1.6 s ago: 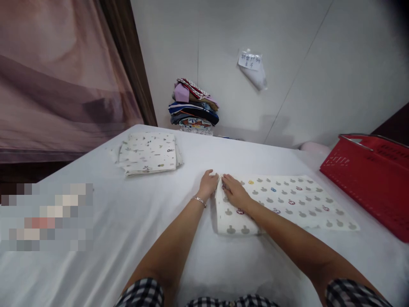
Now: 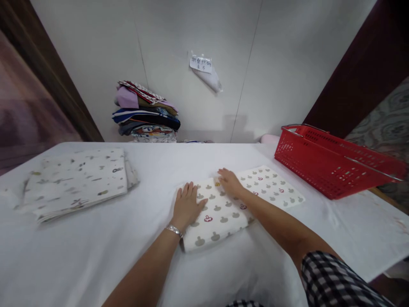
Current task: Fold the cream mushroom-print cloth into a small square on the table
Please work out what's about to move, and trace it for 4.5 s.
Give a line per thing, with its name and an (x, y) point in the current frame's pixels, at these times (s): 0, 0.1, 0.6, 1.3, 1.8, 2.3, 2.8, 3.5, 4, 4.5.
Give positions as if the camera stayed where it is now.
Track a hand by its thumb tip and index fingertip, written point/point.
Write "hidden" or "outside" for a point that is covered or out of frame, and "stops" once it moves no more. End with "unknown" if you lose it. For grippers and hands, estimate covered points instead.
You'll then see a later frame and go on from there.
cream mushroom-print cloth: (244, 200) (244, 199) (244, 200) (244, 199) (244, 199) (236, 199) (236, 200) (236, 200) (236, 200) (238, 197)
right hand: (221, 178)/(217, 172) (228, 172)/(226, 171) (225, 170)/(226, 174) (235, 164)/(235, 168) (224, 170)/(226, 161) (264, 175)/(267, 169) (260, 172)/(262, 166) (263, 167)/(266, 166) (270, 169)/(272, 172) (299, 188)/(298, 196)

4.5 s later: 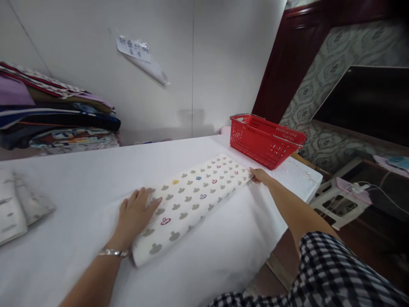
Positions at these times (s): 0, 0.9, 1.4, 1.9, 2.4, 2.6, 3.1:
cream mushroom-print cloth: (199, 191) (204, 191) (206, 194) (207, 196) (205, 197) (203, 196) (202, 196)
left hand: (157, 199)/(149, 190) (144, 260)/(171, 228) (145, 268)/(172, 232) (126, 213)/(126, 210) (134, 201)/(135, 208) (134, 201)/(135, 207) (134, 200)/(127, 200)
right hand: (249, 169)/(250, 176) (253, 178)/(253, 174) (223, 194)/(220, 186) (178, 208)/(174, 200) (149, 237)/(145, 222) (148, 237)/(145, 223) (138, 218)/(139, 202)

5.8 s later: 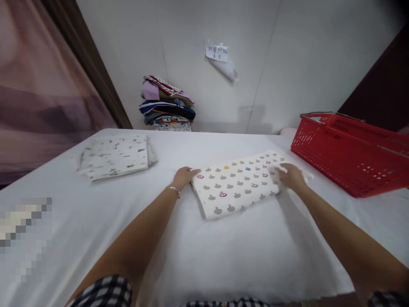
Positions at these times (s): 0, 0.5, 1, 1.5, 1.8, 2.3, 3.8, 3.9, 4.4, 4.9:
left hand: (199, 171)/(194, 174) (191, 173)/(190, 176) (198, 194)/(200, 193) (202, 196)/(205, 194) (199, 195)/(203, 193) (204, 194)/(201, 196) (199, 195)/(192, 181) (198, 195)/(193, 180) (198, 187)/(191, 181) (197, 189)/(189, 181)
right hand: (279, 171)/(279, 166) (207, 225)/(207, 209) (212, 210)/(212, 212) (208, 213)/(210, 207) (211, 204)/(212, 205) (214, 201)/(214, 204) (203, 204)/(199, 194) (201, 204)/(197, 193) (199, 202)/(195, 195) (247, 177)/(249, 170)

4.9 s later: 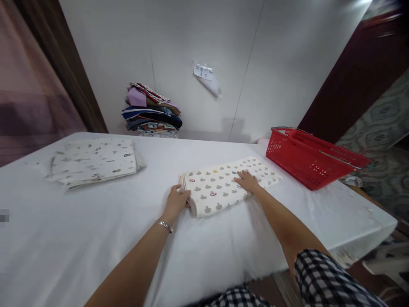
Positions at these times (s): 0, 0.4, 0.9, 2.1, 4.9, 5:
cream mushroom-print cloth: (236, 182) (235, 182) (235, 182) (233, 182) (210, 167) (210, 167)
left hand: (189, 191)/(180, 185) (188, 194)/(180, 186) (187, 194)/(180, 182) (187, 194)/(188, 186) (197, 128)/(191, 124) (203, 144)/(199, 141)
right hand: (233, 179)/(235, 173) (239, 174)/(241, 169) (230, 167)/(232, 162) (260, 174)/(262, 172) (250, 178)/(258, 175) (249, 178)/(258, 175)

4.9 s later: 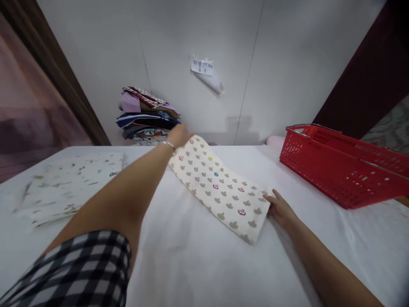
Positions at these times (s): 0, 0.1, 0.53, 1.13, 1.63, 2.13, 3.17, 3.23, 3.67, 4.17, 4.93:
cream mushroom-print cloth: (212, 182) (212, 183) (213, 183) (208, 215) (205, 211) stops
left hand: (194, 136)/(187, 130) (202, 156)/(197, 150) (216, 228)/(233, 219) (193, 262)/(205, 261) (277, 287)/(262, 257) (267, 251)/(264, 250) (269, 250)/(265, 243) (271, 257)/(266, 249) (268, 257)/(268, 252) (273, 260)/(269, 257) (279, 271)/(276, 259)
right hand: (263, 196)/(273, 189) (262, 196)/(273, 189) (263, 194)/(267, 189) (264, 249)/(267, 224) (274, 248)/(268, 252) (274, 258)/(264, 245) (276, 255)/(268, 238) (276, 256)/(268, 238) (278, 256)/(268, 237) (277, 254)/(268, 234) (276, 253)/(268, 233)

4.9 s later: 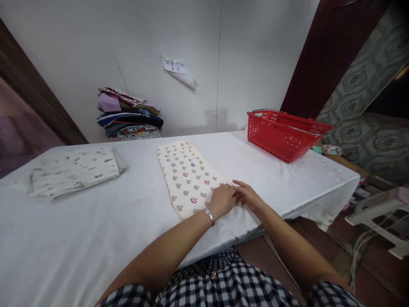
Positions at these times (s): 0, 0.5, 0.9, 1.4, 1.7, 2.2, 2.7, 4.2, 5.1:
cream mushroom-print cloth: (186, 171) (187, 174) (189, 174) (189, 173) (188, 174) (185, 174) (187, 176) (181, 172) (178, 171)
left hand: (235, 195)/(235, 192) (214, 176)/(219, 176) (216, 173)/(217, 174) (206, 169)/(209, 164) (170, 190)/(161, 188) (182, 201)/(175, 191) (182, 182)/(179, 172) (160, 154)/(156, 153) (164, 221)/(180, 206)
right hand: (234, 187)/(232, 181) (234, 190)/(233, 182) (233, 190)/(232, 183) (234, 191)/(232, 185) (234, 189)/(230, 192) (233, 191)/(233, 192) (233, 194)/(233, 194) (218, 190)/(218, 195) (221, 186)/(220, 189)

